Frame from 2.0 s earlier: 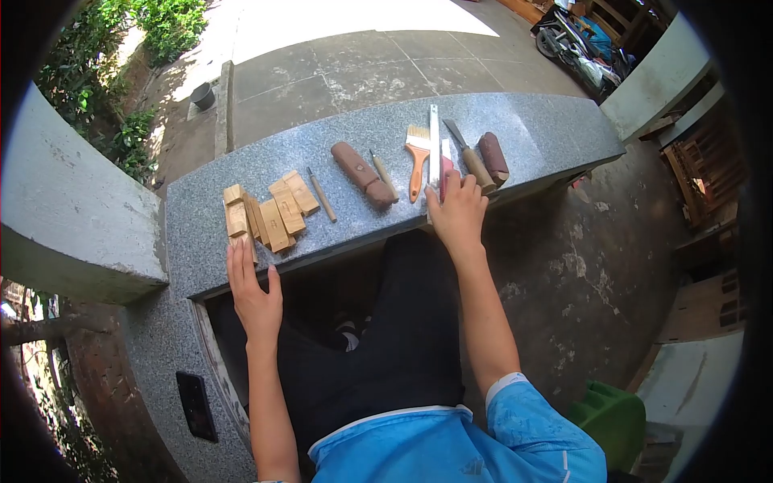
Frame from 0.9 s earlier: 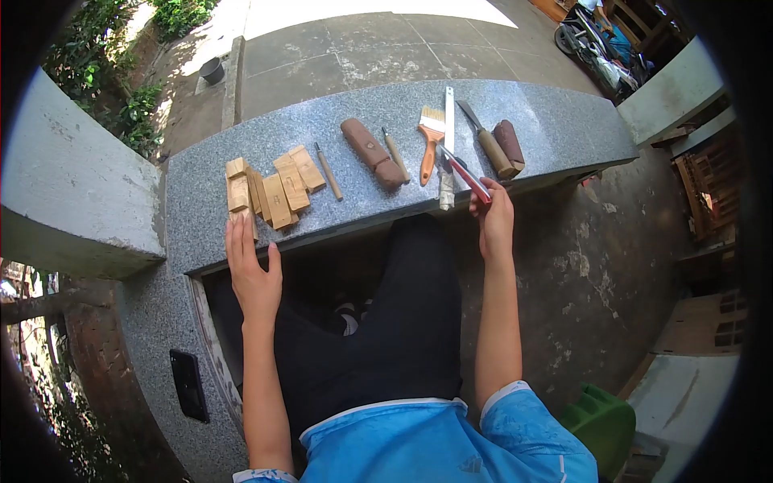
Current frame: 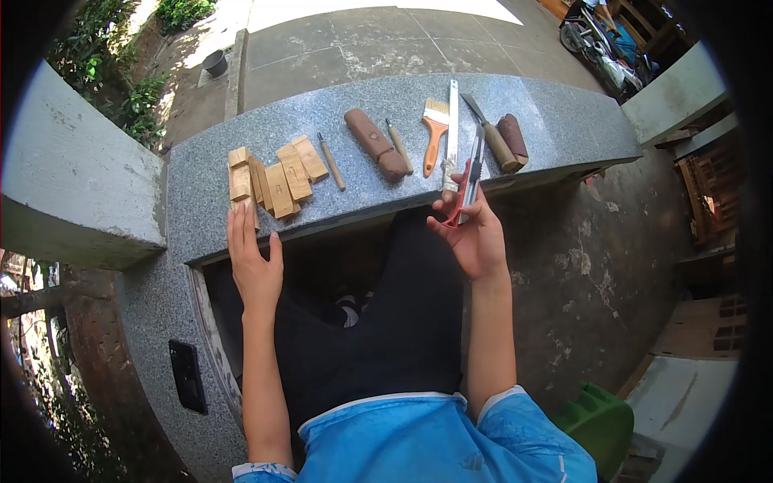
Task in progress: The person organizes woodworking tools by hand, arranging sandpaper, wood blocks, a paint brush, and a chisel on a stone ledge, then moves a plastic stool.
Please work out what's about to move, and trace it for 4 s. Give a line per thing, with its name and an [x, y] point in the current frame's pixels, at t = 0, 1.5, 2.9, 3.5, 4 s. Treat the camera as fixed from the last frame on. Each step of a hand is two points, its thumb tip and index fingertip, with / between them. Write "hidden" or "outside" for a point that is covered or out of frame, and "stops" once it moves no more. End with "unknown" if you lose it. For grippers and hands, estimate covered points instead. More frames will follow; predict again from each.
red utility knife: [467, 181] [423, 201] [388, 199] [366, 216] [353, 234]
right hand: [464, 208]/[455, 175] [424, 199]/[407, 209] [378, 241]/[378, 197] [374, 243]/[357, 235] [360, 249]/[361, 260]

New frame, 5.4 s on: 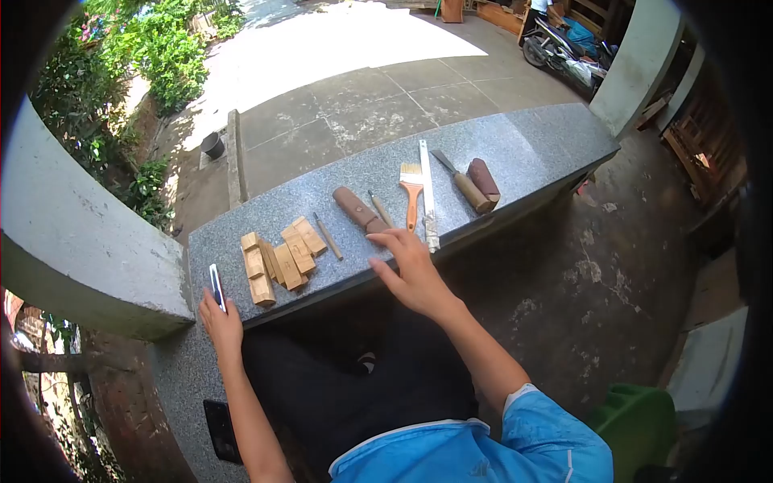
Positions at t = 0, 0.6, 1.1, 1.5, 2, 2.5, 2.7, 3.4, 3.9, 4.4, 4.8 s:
dark red sandpaper block: [484, 180] [477, 174] [453, 196] [302, 311] [247, 308] [227, 264] stops
wooden-handled wide chisel: [464, 184] [461, 180] [454, 182] [307, 288] [320, 311] [343, 310] [357, 293] [344, 292] [297, 338] [324, 327] [331, 328]
metal ruler with wrapped end: [428, 194] [428, 194] [428, 194] [428, 194] [428, 194] [428, 194] [428, 194] [428, 194] [428, 195] [445, 182] [466, 163]
left hand: [226, 302]/[204, 289] [261, 312]/[240, 295] [279, 314]/[261, 296] [284, 313]/[306, 297] [252, 308]/[251, 310] [242, 300]/[220, 293] [253, 313]/[231, 303] [297, 320]/[275, 303] [296, 332]/[307, 325] [331, 324]/[335, 318] [339, 324]/[342, 320]
right hand: [375, 264]/[374, 238] [464, 201]/[493, 175] [473, 200]/[462, 198] [330, 302]/[314, 311] [338, 330]/[332, 322] [360, 330]/[356, 321] [373, 316]/[370, 306] [361, 320]/[356, 307] [407, 264]/[428, 240] [460, 219]/[455, 227] [464, 211]/[476, 206]

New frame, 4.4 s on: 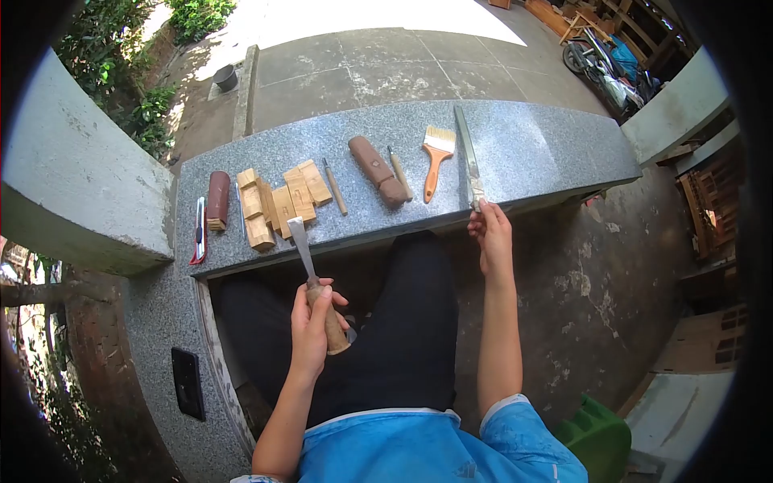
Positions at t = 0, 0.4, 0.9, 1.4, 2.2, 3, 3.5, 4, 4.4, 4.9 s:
wooden-handled wide chisel: [315, 290] [322, 292] [322, 300] [332, 290] [499, 180] [485, 164] stops
metal ruler with wrapped end: [470, 157] [497, 143] [502, 151] stops
orange-handled paint brush: [436, 156] [436, 156] [439, 152] [456, 144] stops
long brown sandpaper roll: [377, 171] [377, 171] [377, 171] [377, 171] [377, 171] [385, 173] [514, 152] [498, 156] stops
left hand: [324, 288]/[329, 281] [333, 289]/[336, 284] [335, 300]/[338, 292] [333, 287]/[346, 280] [358, 298]/[367, 289] [395, 297]/[394, 275] [401, 298]/[405, 285] [392, 275]/[392, 260] [375, 266]/[369, 227] [378, 262]/[361, 224]
right hand: [483, 200]/[475, 207] [490, 193]/[502, 190] [431, 186]/[447, 189] [395, 254]/[404, 254] [500, 203]/[505, 218] [391, 193]/[400, 199] [512, 174]/[523, 172] [437, 221]/[458, 192] [406, 253]/[423, 212] [392, 262]/[422, 210]

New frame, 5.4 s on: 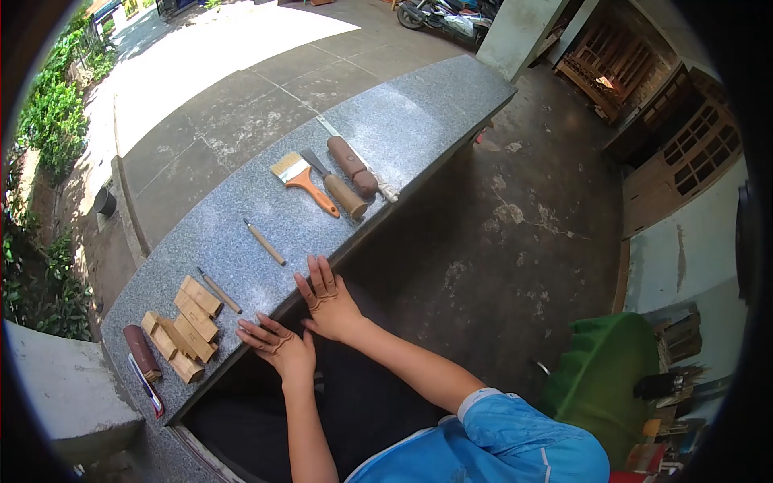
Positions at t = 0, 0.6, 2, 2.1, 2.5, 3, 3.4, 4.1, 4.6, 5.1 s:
left hand: [303, 328]/[253, 316] [305, 344]/[257, 316] [307, 343]/[257, 316] [308, 345]/[258, 315] [300, 339]/[257, 312] [306, 343]/[259, 314] [305, 339]/[258, 311] [307, 343]/[259, 312] [305, 339]/[258, 313] [304, 336]/[255, 312]

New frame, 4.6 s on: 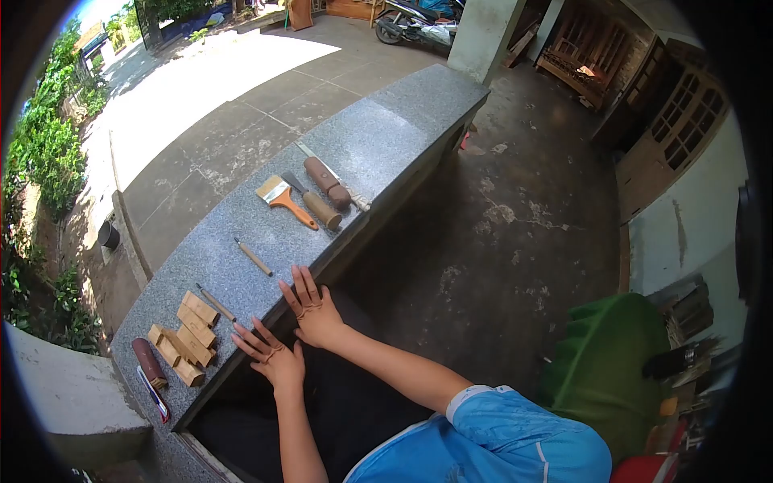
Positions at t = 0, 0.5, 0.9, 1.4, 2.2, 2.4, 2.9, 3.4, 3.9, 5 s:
red plastic stool: hidden hidden hidden hidden hidden hidden hidden hidden [440, 365] [586, 143]
left hand: [297, 344]/[251, 319] [296, 342]/[248, 319] [296, 341]/[248, 319] [297, 341]/[249, 320] [292, 350]/[250, 320] [293, 353]/[251, 322] [291, 353]/[251, 324] [295, 347]/[256, 325] [268, 349]/[251, 318] [510, 101]/[519, 139]
right hand: [296, 330]/[283, 279] [295, 330]/[283, 279] [295, 330]/[283, 278] [297, 331]/[283, 279] [298, 330]/[282, 281] [299, 329]/[281, 284] [308, 323]/[289, 288] [387, 375]/[392, 379] [399, 418]/[416, 420] [620, 143]/[615, 157]

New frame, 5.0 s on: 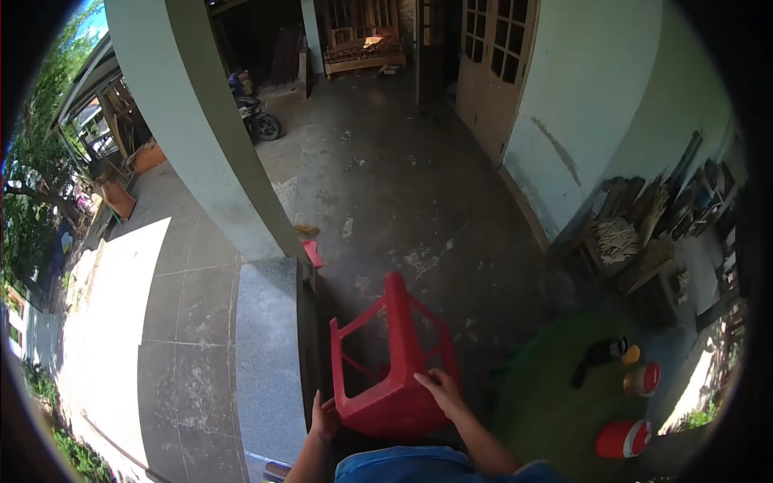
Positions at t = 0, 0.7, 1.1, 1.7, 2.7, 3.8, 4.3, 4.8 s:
red plastic stool: [393, 368] [410, 185] [392, 112] [377, 77] [376, 50] [379, 36] [377, 37] [379, 56]
left hand: [316, 391]/[345, 396] [385, 173]/[387, 187] [375, 105]/[374, 114] [364, 68]/[361, 78] [367, 46]/[364, 51] [371, 34]/[369, 37] [370, 36]/[369, 40] [369, 49]/[369, 52]
right hand: [419, 375]/[422, 380] [438, 175]/[443, 184] [410, 102]/[413, 111] [389, 69]/[393, 76] [384, 46]/[386, 51] [384, 34]/[385, 38] [384, 35]/[385, 39] [393, 61]/[394, 63]

